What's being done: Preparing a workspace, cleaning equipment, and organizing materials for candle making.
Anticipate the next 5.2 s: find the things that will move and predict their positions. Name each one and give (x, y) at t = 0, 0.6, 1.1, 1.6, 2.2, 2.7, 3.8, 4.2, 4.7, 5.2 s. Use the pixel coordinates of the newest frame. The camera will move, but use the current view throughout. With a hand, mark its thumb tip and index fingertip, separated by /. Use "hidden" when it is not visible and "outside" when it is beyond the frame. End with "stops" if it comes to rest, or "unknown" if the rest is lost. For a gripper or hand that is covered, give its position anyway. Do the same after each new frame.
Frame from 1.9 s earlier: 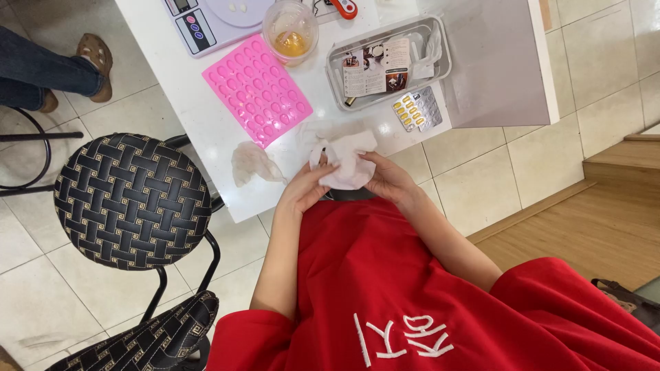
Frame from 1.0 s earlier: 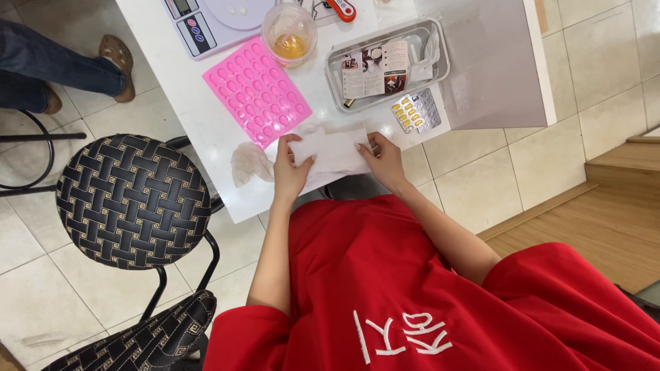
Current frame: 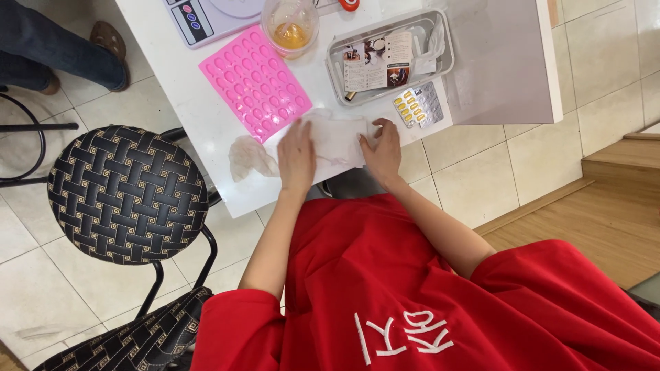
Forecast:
white tissue sheet: (336, 142) (325, 152) (324, 151) (337, 152) (335, 141) (330, 129) (310, 129) (287, 124) (258, 137) (271, 34)
crumpled stained wipe: (251, 158) (251, 158) (256, 165) (312, 155) (320, 140) (319, 138) hidden hidden hidden hidden
clear plastic cup: (290, 28) (290, 28) (290, 28) (290, 28) (290, 28) (290, 28) (290, 28) (290, 28) (290, 28) (318, 32)
clear cup lid with straw: (290, 21) (290, 21) (290, 21) (290, 21) (290, 21) (290, 21) (290, 21) (290, 21) (290, 21) (317, 25)
left hand: (309, 140)/(309, 121) (302, 163)/(287, 137) (263, 179)/(236, 166) (313, 159)/(297, 155) (320, 148)/(304, 144) (322, 150)/(313, 143) (318, 143)/(303, 139) (312, 148)/(294, 143) (264, 155)/(268, 149) (335, 72)/(292, 42)
right hand: (361, 137)/(375, 124) (357, 147)/(360, 130) (357, 138)/(377, 125) (356, 138)/(374, 127) (348, 132)/(353, 131) (337, 132)/(340, 134) (322, 136)/(316, 136) (309, 168)/(298, 154) (316, 62)/outside outside

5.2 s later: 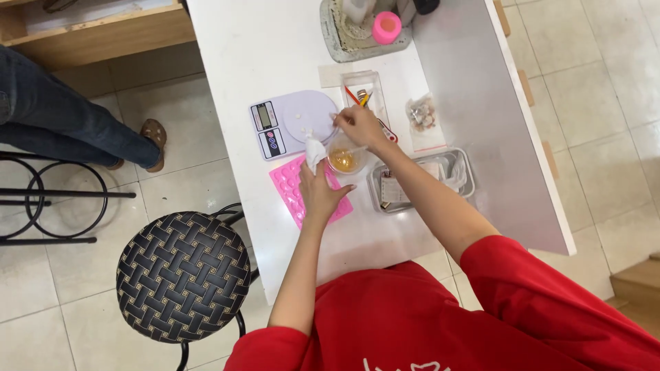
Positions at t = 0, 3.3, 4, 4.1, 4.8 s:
white tissue sheet: (315, 154) outside (420, 308) (399, 287) (345, 218)
clear plastic cup: (345, 156) outside outside outside (412, 243)
clear cup lid with straw: (345, 150) outside outside (495, 366) (392, 240)
left hand: (353, 188)/(326, 159) outside (456, 345)/(432, 314) (435, 327)/(410, 292) (382, 248)/(359, 223)
right hand: (336, 120)/(337, 123) outside (464, 296)/(470, 311) (437, 270)/(441, 285) (387, 208)/(397, 222)

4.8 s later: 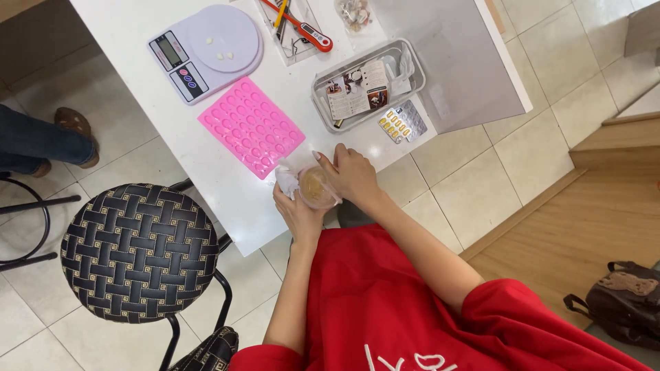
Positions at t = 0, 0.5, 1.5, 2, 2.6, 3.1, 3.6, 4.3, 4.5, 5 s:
white tissue sheet: (286, 179) (266, 171) (288, 183) (295, 175) (294, 179) hidden hidden (303, 182) (303, 182) hidden
clear plastic cup: (317, 189) (316, 154) (290, 182) stops
clear cup lid with straw: (320, 189) (301, 174) (328, 167) (323, 169) (322, 170) (312, 181) (302, 177) (281, 167) stops
small white tissue: (401, 72) (401, 72) (401, 72) (401, 72) (401, 72) (401, 72) (401, 72) (383, 135) (340, 167) hidden
left hand: (335, 198)/(302, 180) (310, 179)/(284, 168) (294, 188)/(267, 171) (295, 182)/(283, 162) (297, 195)/(287, 172) (302, 190)/(292, 172) (322, 192)/(305, 158) (300, 174)/(293, 148) stops
right hand: (319, 155)/(337, 167) (305, 159)/(323, 154) (333, 144)/(336, 148) (329, 144)/(332, 147) (328, 145)/(332, 149) (330, 161)/(328, 163) (341, 147)/(338, 144) (388, 138)/(405, 122) (346, 164)/(360, 140) (296, 188)/(298, 190)

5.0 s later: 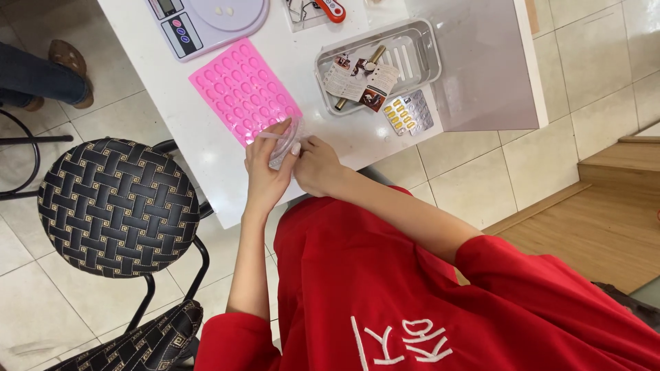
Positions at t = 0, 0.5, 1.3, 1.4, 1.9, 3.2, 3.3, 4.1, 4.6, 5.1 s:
clear plastic cup: (287, 169) (287, 169) (308, 128) (306, 131) (330, 136) stops
clear cup lid with straw: (282, 143) (289, 144) (295, 136) (295, 138) (312, 131) (330, 141) stops
printed paper leaflet: (360, 80) (360, 80) (360, 80) (360, 80) (360, 80) (513, 20) (484, 22) (389, 38) (398, 34) (398, 34)
gold pen-shaped tube: (360, 77) (360, 77) (360, 77) (360, 77) (360, 77) (389, 39) (381, 49) (396, 63) (398, 81) (398, 81)
left hand: (301, 149)/(292, 121) (314, 156)/(284, 116) (322, 155)/(286, 111) (325, 154)/(287, 113) (337, 156)/(305, 111) (386, 63)/(384, 51) (389, 76)/(382, 62) (388, 56)/(396, 52) (406, 60)/(404, 51) (419, 117)/(418, 104)
right hand: (297, 165)/(299, 168) (311, 160)/(313, 159) (313, 129)/(299, 108) (316, 132)/(295, 113) (368, 87)/(379, 64) (543, 32)/outside (510, 34)/outside (462, 72)/(457, 37) outside outside

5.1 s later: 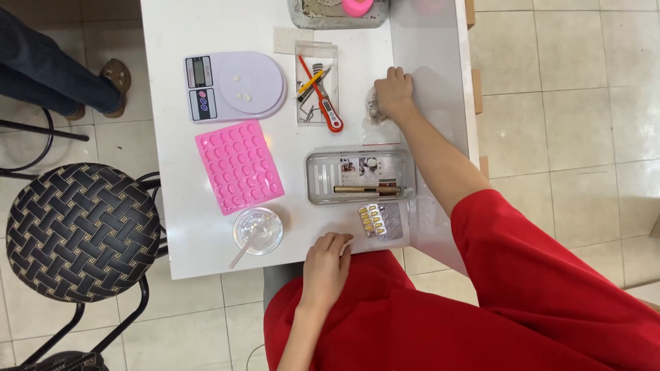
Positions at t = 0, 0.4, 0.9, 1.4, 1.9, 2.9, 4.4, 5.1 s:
clear bag of candle wicks: (377, 109) (394, 97) (379, 177) stops
clear box with thermometer and tools: (317, 83) (317, 83) (317, 83) (317, 83) (321, 88) (357, 108) (349, 123) (354, 93)
left hand: (346, 250)/(350, 238) (345, 225)/(346, 209) (356, 188)/(346, 175) (358, 197)/(354, 175) (362, 215)/(364, 195) (334, 204)/(318, 188) (332, 201)/(319, 188) (339, 226)/(316, 206)
right hand: (384, 109)/(384, 91) (400, 110)/(423, 89) (385, 183)/(399, 182) (382, 184)/(381, 169) (342, 101)/(344, 97) (366, 137)/(364, 130) (385, 115)/(367, 92) (387, 93)/(387, 84)

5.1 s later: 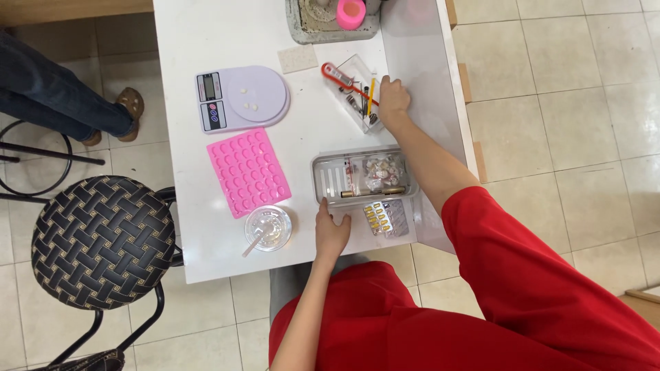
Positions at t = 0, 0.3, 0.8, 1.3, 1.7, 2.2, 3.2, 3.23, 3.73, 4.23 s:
clear box with thermometer and tools: (358, 93) (362, 79) (365, 71) (380, 70) stops
gray rectangular tray: (365, 176) (365, 176) (365, 176) (363, 168) (365, 164) (366, 172) (395, 155) (396, 157) (402, 160) (402, 160)
blister packs of yellow capsules: (385, 217) (385, 217) (385, 217) (385, 217) (384, 201) (385, 202) (380, 256) (378, 255) (348, 213) (333, 220)
left hand: (348, 217)/(325, 199) (350, 216)/(326, 198) (351, 214)/(327, 197) (324, 179)/(317, 145) (323, 167)/(329, 139) (320, 158)/(321, 159) (379, 182)/(362, 164) (380, 183)/(361, 167) (379, 321)/(384, 298) outside/(192, 356)
right hand: (389, 92)/(389, 83) (363, 104)/(372, 96) (361, 106)/(366, 98) (391, 201)/(396, 202) (370, 215)/(405, 199) (378, 217)/(396, 205) (384, 268)/(380, 250) (382, 266)/(379, 248) (357, 221)/(357, 202) (338, 187)/(342, 166)

